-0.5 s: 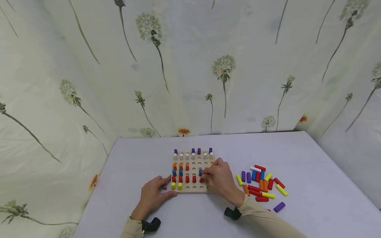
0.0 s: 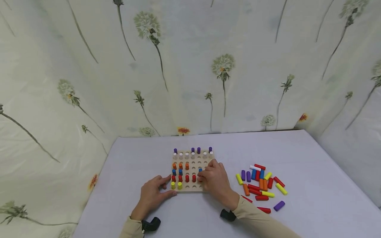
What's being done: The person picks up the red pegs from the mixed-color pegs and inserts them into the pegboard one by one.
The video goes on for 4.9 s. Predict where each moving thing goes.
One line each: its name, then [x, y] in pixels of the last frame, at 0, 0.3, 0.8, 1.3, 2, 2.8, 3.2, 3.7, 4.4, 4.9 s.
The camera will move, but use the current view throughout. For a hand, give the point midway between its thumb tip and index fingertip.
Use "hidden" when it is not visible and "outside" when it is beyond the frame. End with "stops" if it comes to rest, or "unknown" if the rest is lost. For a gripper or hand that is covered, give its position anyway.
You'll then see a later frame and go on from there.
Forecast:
red wooden peg: [260, 167] [260, 167] [260, 167] [260, 167] [258, 165] [259, 158] [259, 158] [257, 159] [238, 162] [223, 170]
right hand: [205, 174] [206, 174] [205, 175] [218, 166] [259, 164] [261, 160] [262, 157] [262, 154] [247, 158] [230, 166]

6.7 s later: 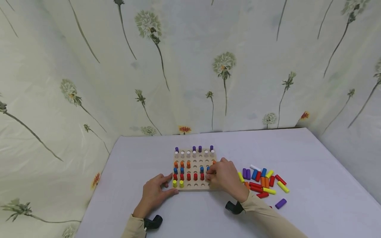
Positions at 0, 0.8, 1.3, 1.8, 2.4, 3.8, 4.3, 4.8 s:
red wooden peg: [258, 177] [258, 177] [258, 177] [258, 177] [258, 174] [237, 170] [221, 174] [216, 176]
right hand: [213, 174] [224, 168] [254, 167] [262, 172] [262, 174] [244, 164] [228, 168] [222, 172]

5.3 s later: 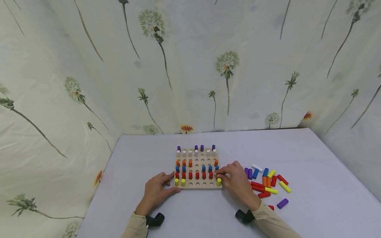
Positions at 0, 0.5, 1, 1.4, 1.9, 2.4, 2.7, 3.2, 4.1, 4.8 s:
red wooden peg: [257, 184] [257, 184] [257, 184] [257, 184] [256, 183] [249, 172] [241, 165] [228, 159] [204, 152] [185, 154]
right hand: [223, 172] [223, 172] [244, 171] [261, 181] [260, 181] [252, 171] [244, 164] [232, 156] [210, 149] [191, 149]

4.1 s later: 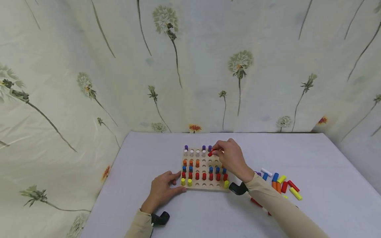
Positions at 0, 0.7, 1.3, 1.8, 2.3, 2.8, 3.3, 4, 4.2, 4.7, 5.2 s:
red wooden peg: [212, 153] [192, 154] [187, 158] stops
red wooden peg: [256, 202] [256, 202] [256, 202] [256, 202] [256, 202] [256, 202] [256, 202] [256, 202] [255, 200] [251, 196] [248, 183]
right hand: [219, 151] [199, 150] [194, 153] [192, 155] [191, 156] [193, 153] [218, 159] [255, 196] [255, 200] [253, 194] [249, 178]

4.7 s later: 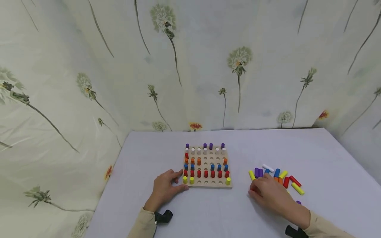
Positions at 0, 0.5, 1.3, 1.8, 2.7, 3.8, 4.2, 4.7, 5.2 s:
red wooden peg: [253, 192] [249, 180] [228, 148] [211, 144] [195, 153] stops
right hand: [254, 190] [250, 175] [236, 146] [219, 142] [202, 148] [199, 153] [199, 153] [201, 150] [232, 153]

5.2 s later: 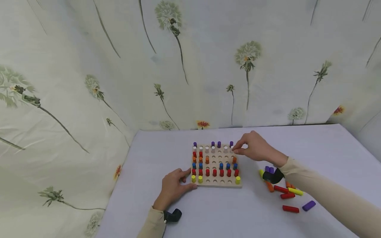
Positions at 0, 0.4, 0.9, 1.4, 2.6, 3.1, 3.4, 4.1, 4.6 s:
red wooden peg: [308, 180] [308, 180] [308, 180] [309, 179] [297, 162] [289, 161] [274, 152] [227, 147] [214, 153]
right hand: [240, 152] [284, 160] [314, 173] [312, 175] [303, 159] [294, 157] [280, 149] [235, 146] [222, 150]

